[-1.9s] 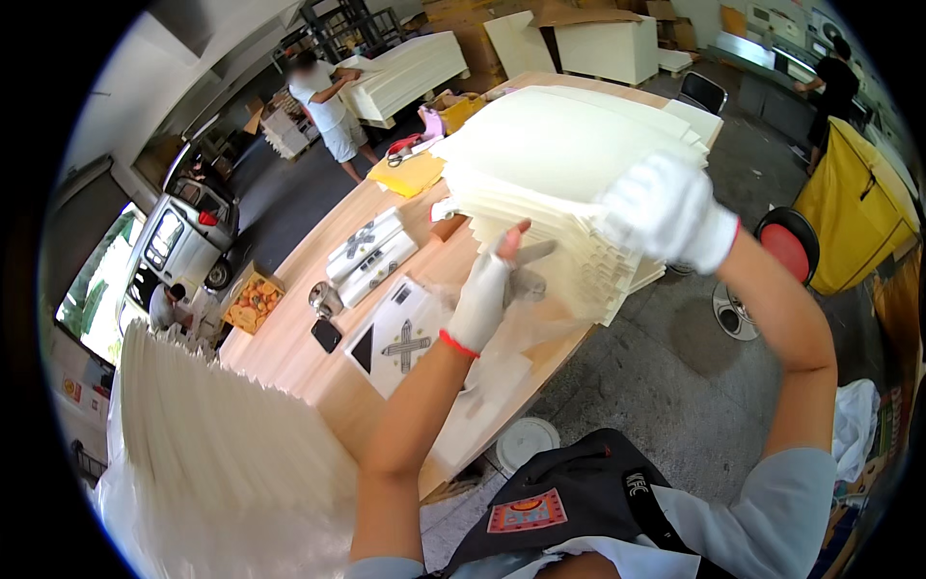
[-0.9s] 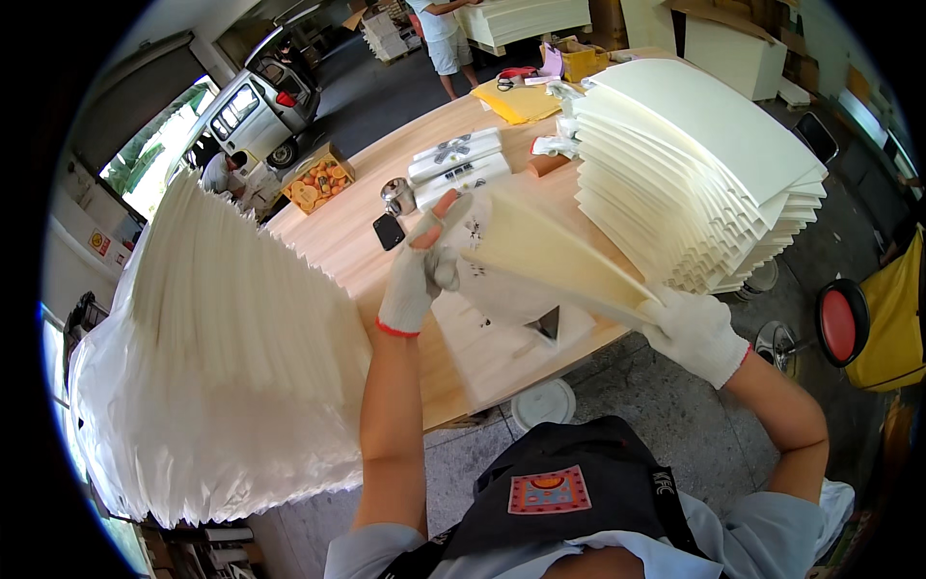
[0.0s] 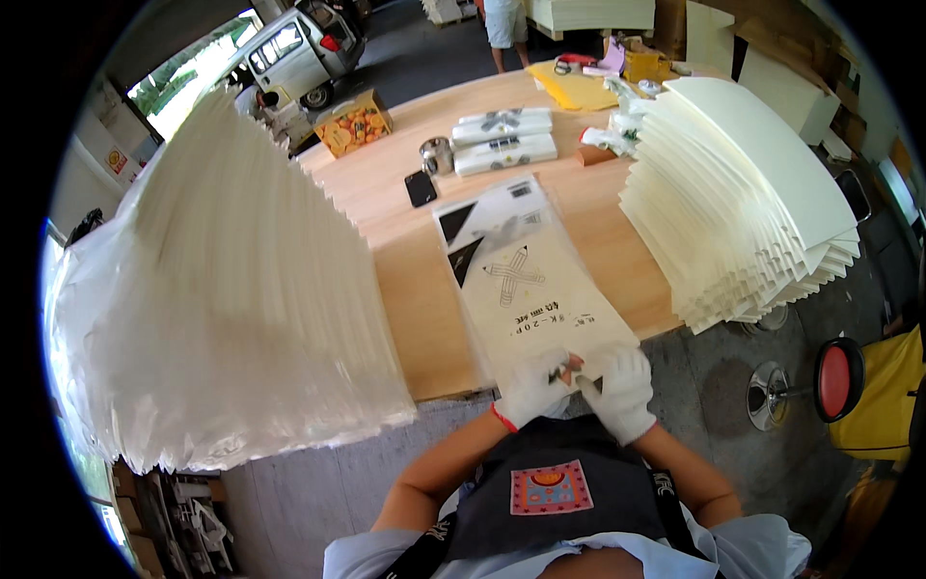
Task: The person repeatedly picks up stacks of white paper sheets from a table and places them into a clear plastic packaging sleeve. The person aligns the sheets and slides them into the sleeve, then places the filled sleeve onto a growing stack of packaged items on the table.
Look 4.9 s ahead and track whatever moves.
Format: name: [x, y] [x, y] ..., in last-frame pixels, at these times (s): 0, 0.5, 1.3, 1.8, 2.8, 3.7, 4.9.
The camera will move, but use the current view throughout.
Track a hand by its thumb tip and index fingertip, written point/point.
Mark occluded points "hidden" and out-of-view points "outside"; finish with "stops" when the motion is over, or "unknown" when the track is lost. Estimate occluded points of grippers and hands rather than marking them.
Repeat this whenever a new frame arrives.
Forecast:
bundle of white paper sheets: [543, 307] [542, 357] [530, 315] [106, 176] hidden hidden hidden
clear printed plastic sleeve: [535, 297] [542, 357] [532, 324] [96, 186] hidden hidden hidden
bundle of white paper sheets: [767, 148] [767, 148] [767, 148] [767, 148] [767, 148] [767, 148] [696, 214]
clear printed plastic sleeve: [499, 239] [499, 239] [499, 239] [499, 239] [535, 274] [654, 268] [626, 273]
left hand: [570, 374]/[573, 363] [491, 462]/[480, 461] [503, 361]/[500, 362] unknown
right hand: [585, 365]/[596, 341] [621, 438]/[634, 439] [589, 370]/[578, 369] [192, 93]/[184, 110] [592, 349]/[586, 362] [566, 308]/[565, 291] [690, 285]/[701, 247]

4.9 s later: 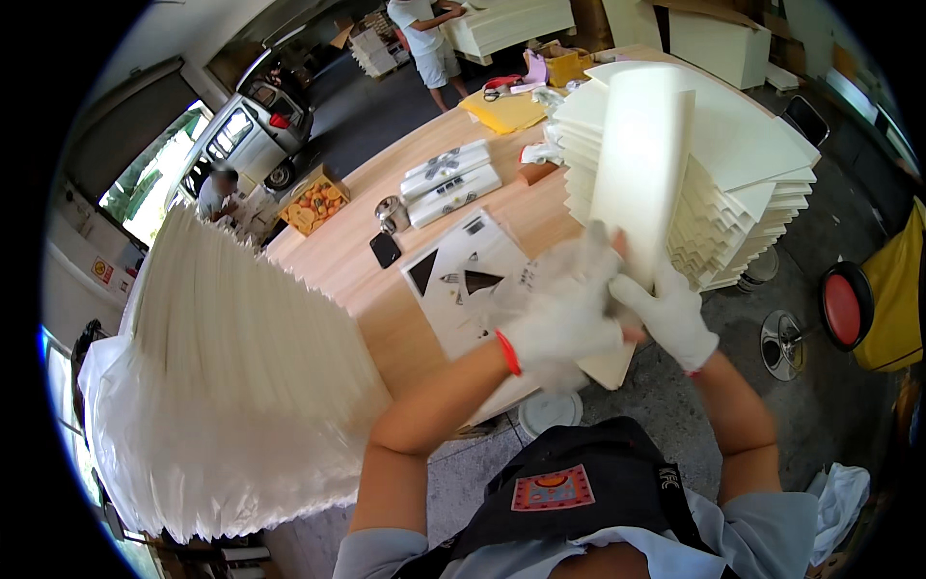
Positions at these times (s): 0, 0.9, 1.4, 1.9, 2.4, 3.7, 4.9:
bundle of white paper sheets: [637, 203] [552, 306] [525, 355] [524, 347] [509, 335] hidden hidden
clear printed plastic sleeve: [528, 297] [488, 302] [474, 345] [474, 351] [473, 352] hidden hidden
clear printed plastic sleeve: [460, 289] [460, 289] [460, 289] [460, 289] [460, 289] [460, 289] [480, 301]
left hand: [608, 300]/[605, 245] [613, 362]/[640, 338] [522, 424]/[521, 413] [503, 448]/[498, 448] [487, 398]/[488, 393] [510, 413]/[501, 411] [471, 277]/[473, 267]
right hand: [630, 277]/[633, 238] [544, 349]/[540, 325] [603, 364]/[612, 359] [604, 386]/[617, 390] [592, 363]/[587, 370] [526, 310]/[528, 328] [550, 329]/[566, 328]

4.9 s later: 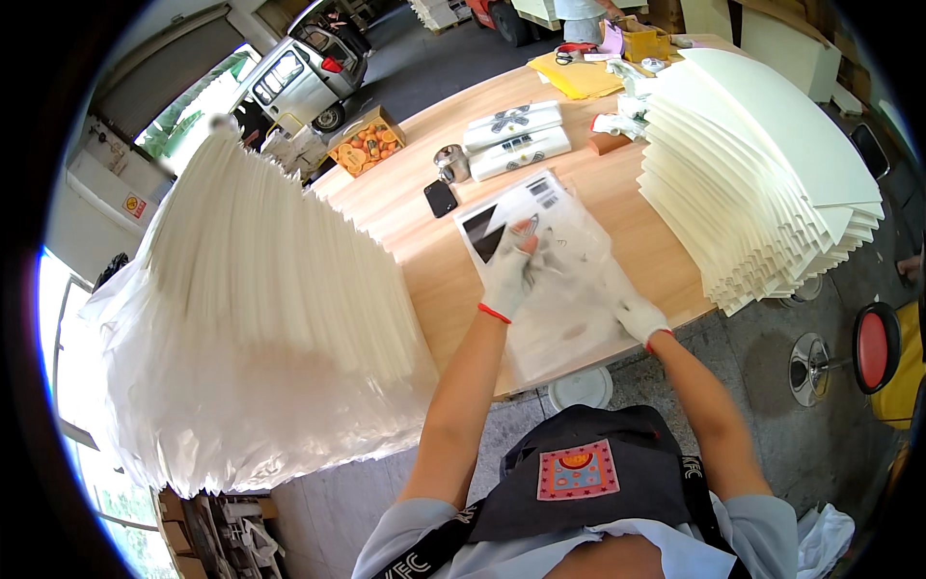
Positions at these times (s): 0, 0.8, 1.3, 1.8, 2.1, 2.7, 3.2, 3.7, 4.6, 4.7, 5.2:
bundle of white paper sheets: [774, 119] [774, 119] [781, 139] [731, 201] [649, 223] [614, 299] [572, 293] [575, 341] [564, 315] [524, 294] [121, 203]
clear printed plastic sleeve: [557, 268] [593, 263] [645, 284] [664, 323] [590, 275] [540, 235] [556, 275] [565, 324] [562, 330] [522, 319] [120, 205]
left hand: [538, 240]/[539, 230] [628, 250]/[633, 241] [718, 149]/[726, 161] [689, 285]/[691, 191] [549, 208]/[554, 177] [597, 381]/[607, 355] [622, 324]/[628, 310] [525, 388]/[517, 392] [541, 382]/[539, 385] [541, 371]/[536, 368] unknown
right hand: [606, 305]/[621, 307] [743, 241]/[756, 216] [760, 218]/[771, 201] [730, 261]/[736, 207] [726, 296]/[728, 287] [658, 320]/[658, 308] [632, 316]/[600, 309] [646, 354]/[656, 354] [639, 357]/[634, 358] [606, 360]/[591, 360] [171, 169]/[195, 188]

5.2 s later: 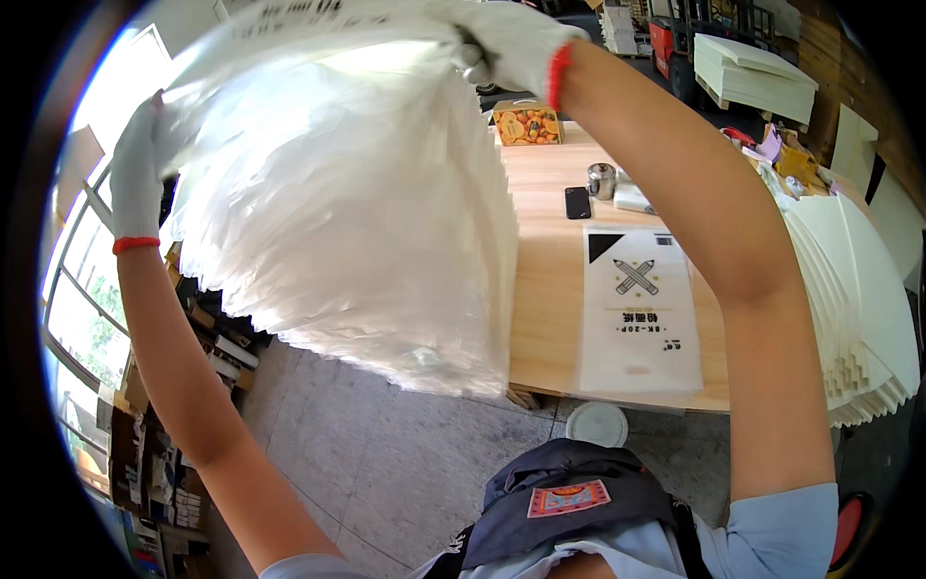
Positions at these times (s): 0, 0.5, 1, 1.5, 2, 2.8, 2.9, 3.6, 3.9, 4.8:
bundle of white paper sheets: [868, 282] [868, 282] [868, 282] [868, 282] [868, 282] [823, 319] [801, 334] [701, 345] [683, 355] [631, 375]
clear printed plastic sleeve: [638, 308] [638, 308] [654, 304] [678, 299] [771, 299] [746, 330] [744, 339] [737, 272] [725, 274] [654, 332]
left hand: [151, 124]/[168, 116] [458, 411]/[451, 403] [628, 366]/[625, 364] [643, 281]/[652, 269] [709, 383]/[733, 372] [794, 278]/[795, 275] [770, 269]/[771, 268] [692, 321]/[712, 296] [672, 415]/[700, 414] [551, 436]/[538, 435]
right hand: [430, 33]/[441, 62] [647, 262]/[635, 282] [676, 400]/[662, 406] [660, 370]/[659, 385] [676, 362]/[681, 353] [832, 368]/[856, 341] [849, 382]/[872, 357] [730, 404]/[736, 399] [692, 358]/[691, 354] [666, 472]/[674, 474]

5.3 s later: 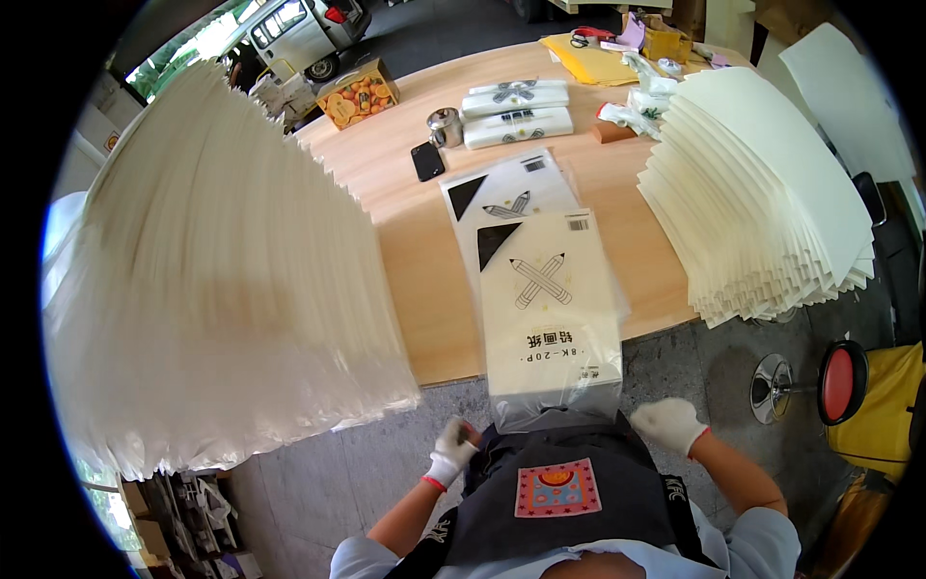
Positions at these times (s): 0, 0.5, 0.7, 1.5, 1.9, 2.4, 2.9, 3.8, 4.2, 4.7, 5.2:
bundle of white paper sheets: [550, 301] [465, 219] [202, 198] hidden hidden hidden hidden hidden hidden hidden hidden
clear printed plastic sleeve: [550, 316] [477, 244] [165, 251] hidden hidden hidden hidden hidden hidden hidden hidden
bundle of white paper sheets: [793, 159] [793, 159] [793, 159] [793, 159] [793, 159] [793, 159] [793, 159] [754, 233] [747, 226] [648, 336] [572, 266]
clear printed plastic sleeve: [514, 200] [514, 200] [514, 200] [514, 200] [534, 257] [547, 251] [585, 250] [594, 285] [641, 249] [561, 246] [560, 253]
left hand: [479, 427]/[475, 427] [507, 383]/[487, 366] unknown
right hand: [637, 411]/[649, 418] [561, 319]/[532, 320] [432, 117]/[404, 136] [594, 248]/[586, 274] [619, 353]/[611, 366] [579, 297]/[582, 302] [572, 280]/[573, 271] [777, 320]/[800, 277] [705, 298]/[715, 266] [668, 348]/[668, 336] [591, 357]/[592, 341]

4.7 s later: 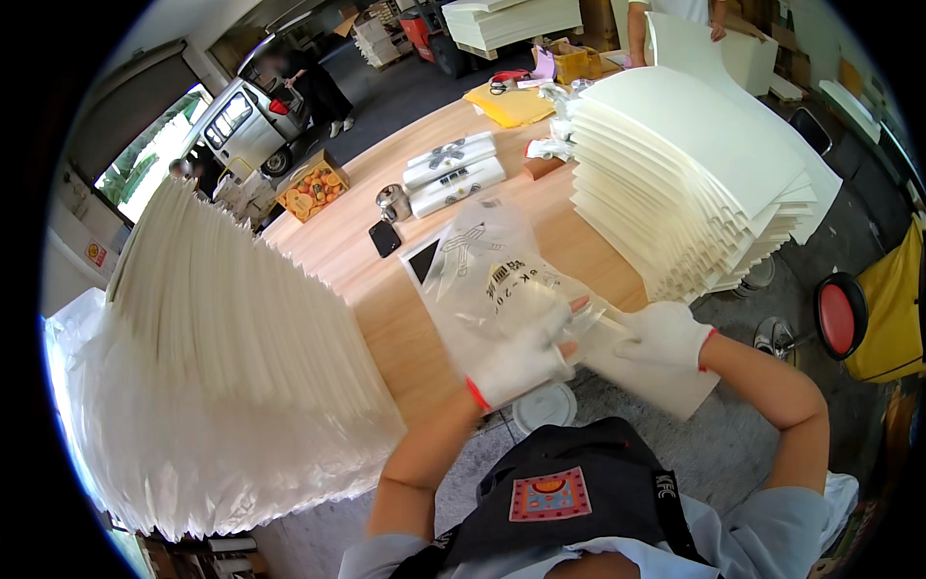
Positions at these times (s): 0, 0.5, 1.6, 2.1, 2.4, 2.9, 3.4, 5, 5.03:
bundle of white paper sheets: [608, 340] [522, 298] [522, 335] [420, 273] [170, 190] hidden hidden hidden hidden
clear printed plastic sleeve: [499, 282] [471, 291] [499, 339] [319, 363] [174, 191] hidden hidden hidden hidden
bundle of white paper sheets: [694, 133] [694, 133] [694, 133] [694, 133] [694, 133] [694, 133] [694, 133] [739, 125] [735, 124]
clear printed plastic sleeve: [429, 343] [429, 343] [429, 343] [429, 343] [429, 343] [429, 343] [488, 304] [636, 281] [632, 280]
left hand: [564, 344]/[573, 301] [577, 344]/[586, 329] [486, 468]/[483, 471] [465, 383]/[453, 375] unknown
right hand: [628, 345]/[627, 334] [563, 375]/[560, 360] [633, 405]/[644, 408] [528, 353]/[503, 360] [215, 159]/[215, 183] [290, 205]/[327, 250] [588, 374]/[588, 387] [755, 209]/[761, 198] [747, 208]/[753, 197]

